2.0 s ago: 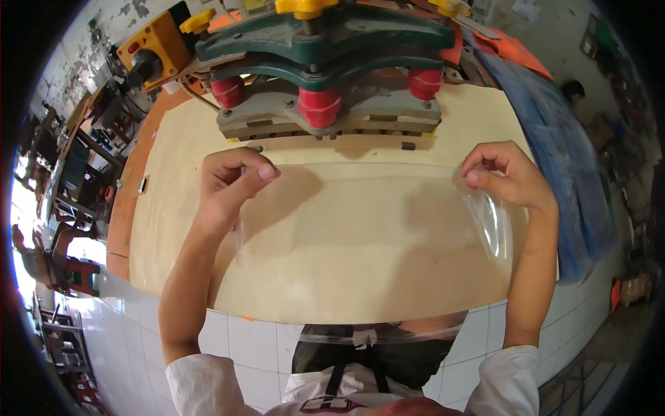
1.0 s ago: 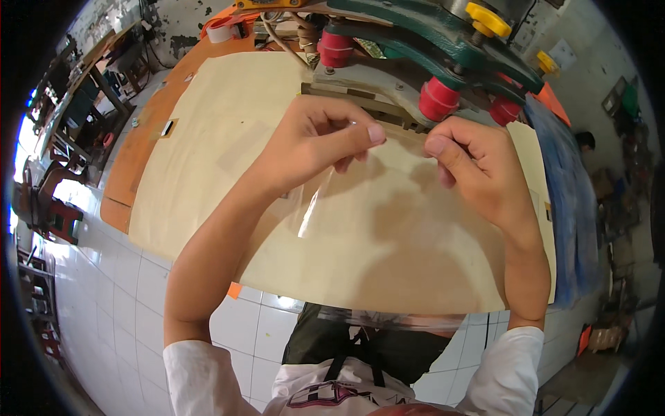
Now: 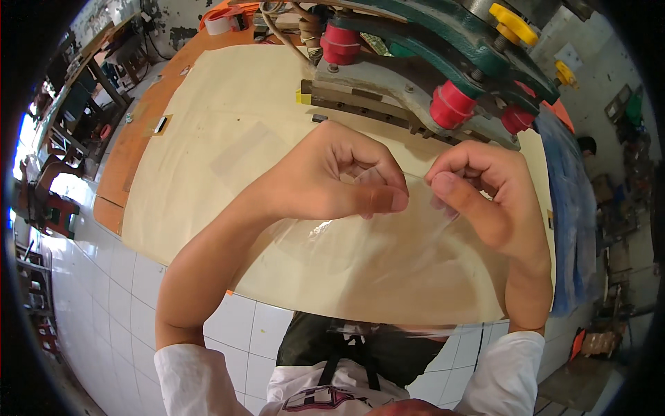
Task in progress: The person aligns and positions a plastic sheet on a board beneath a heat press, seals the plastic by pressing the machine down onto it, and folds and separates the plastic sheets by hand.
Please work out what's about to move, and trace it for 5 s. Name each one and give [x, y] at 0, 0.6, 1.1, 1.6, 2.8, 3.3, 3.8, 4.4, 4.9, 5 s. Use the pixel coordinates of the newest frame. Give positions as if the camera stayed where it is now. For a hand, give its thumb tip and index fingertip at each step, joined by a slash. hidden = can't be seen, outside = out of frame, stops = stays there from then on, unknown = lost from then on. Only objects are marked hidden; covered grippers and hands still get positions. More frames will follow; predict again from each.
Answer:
clear plastic sheet: [393, 255] [395, 254] [396, 254] [392, 252] [426, 239] [424, 236] [421, 230] [431, 221] [428, 201] [427, 199]
left hand: [391, 205]/[397, 196] [397, 207]/[403, 196] [397, 211]/[402, 200] [387, 201]/[395, 187] [318, 144]/[331, 137] [297, 126]/[308, 124] [267, 90]/[273, 90] [285, 103]/[288, 101] [286, 77]/[296, 88] [284, 75]/[295, 86]
right hand: [439, 179]/[435, 182] [445, 167]/[452, 158] [426, 182]/[433, 174] [444, 180]/[441, 189] [496, 180]/[493, 184] [506, 182]/[504, 180] [512, 179]/[515, 180] [539, 156]/[540, 161] [543, 135]/[542, 142] [542, 135]/[541, 140]

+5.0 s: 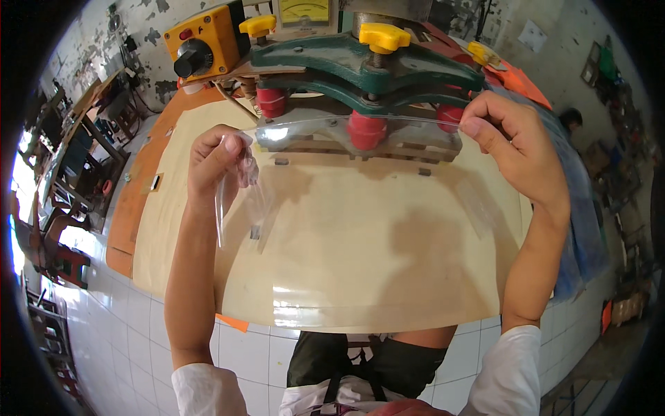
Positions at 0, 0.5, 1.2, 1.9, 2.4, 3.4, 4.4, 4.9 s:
clear plastic sheet: [355, 216] [344, 226] [345, 222] [342, 218] [350, 245] [355, 258] [338, 266] [333, 264]
left hand: [228, 139]/[241, 144] [200, 145]/[206, 152] [170, 135]/[178, 142] [172, 135]/[180, 141] [216, 159]/[232, 160] [289, 200]/[296, 197] [300, 212]/[308, 210] [302, 210]/[314, 201]
right hand: [467, 124]/[471, 130] [461, 165]/[457, 160] [468, 169]/[463, 168] [480, 158]/[459, 149] [486, 181]/[475, 162] [441, 309]/[441, 288] [356, 217]/[341, 193] [364, 199]/[363, 196]

